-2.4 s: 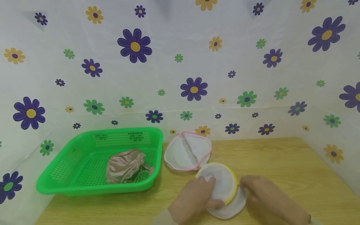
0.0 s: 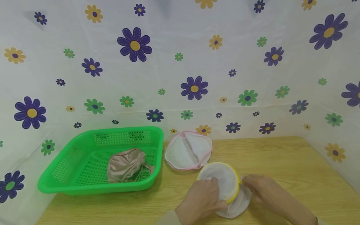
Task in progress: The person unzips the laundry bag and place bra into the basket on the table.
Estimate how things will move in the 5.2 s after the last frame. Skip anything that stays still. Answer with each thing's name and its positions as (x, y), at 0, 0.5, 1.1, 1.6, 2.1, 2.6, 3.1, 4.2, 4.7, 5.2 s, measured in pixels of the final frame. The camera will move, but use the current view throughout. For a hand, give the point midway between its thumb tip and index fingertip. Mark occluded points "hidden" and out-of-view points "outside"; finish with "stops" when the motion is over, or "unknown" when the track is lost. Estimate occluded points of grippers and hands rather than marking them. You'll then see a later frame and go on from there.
left hand: (210, 192) (211, 190) (212, 184) (211, 185) (212, 185) (211, 185) (211, 186) (210, 191) stops
right hand: (235, 182) (234, 182) (234, 177) (235, 180) (238, 183) (238, 185) (239, 189) (237, 178) (239, 179) (240, 180)

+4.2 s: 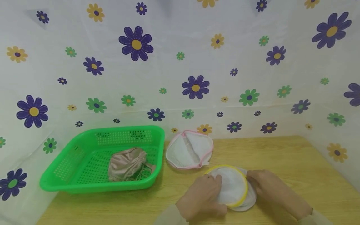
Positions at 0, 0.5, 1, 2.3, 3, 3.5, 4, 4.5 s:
right hand: (238, 178) (240, 178) (241, 179) (242, 181) (245, 182) (244, 182) (245, 183) (243, 185)

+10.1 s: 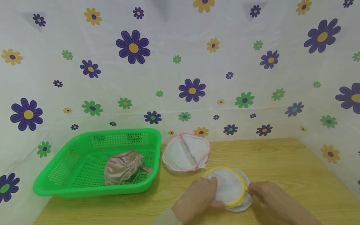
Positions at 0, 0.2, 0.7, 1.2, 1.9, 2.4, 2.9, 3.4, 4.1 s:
right hand: (241, 192) (242, 190) (244, 186) (242, 183) (243, 185) stops

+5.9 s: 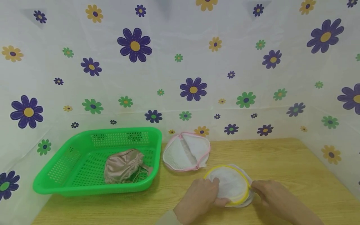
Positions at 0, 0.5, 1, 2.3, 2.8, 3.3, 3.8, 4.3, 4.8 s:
right hand: (243, 188) (244, 189) (243, 190) (243, 191) (243, 191) (245, 193) (244, 194) stops

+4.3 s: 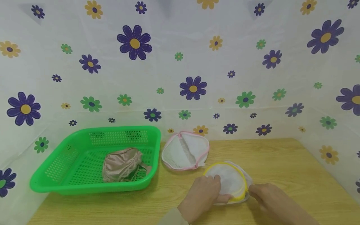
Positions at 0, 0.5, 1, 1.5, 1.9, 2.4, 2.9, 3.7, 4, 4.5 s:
right hand: (243, 193) (244, 195) (244, 195) (244, 195) (248, 184) (245, 181) (245, 183) (244, 186) stops

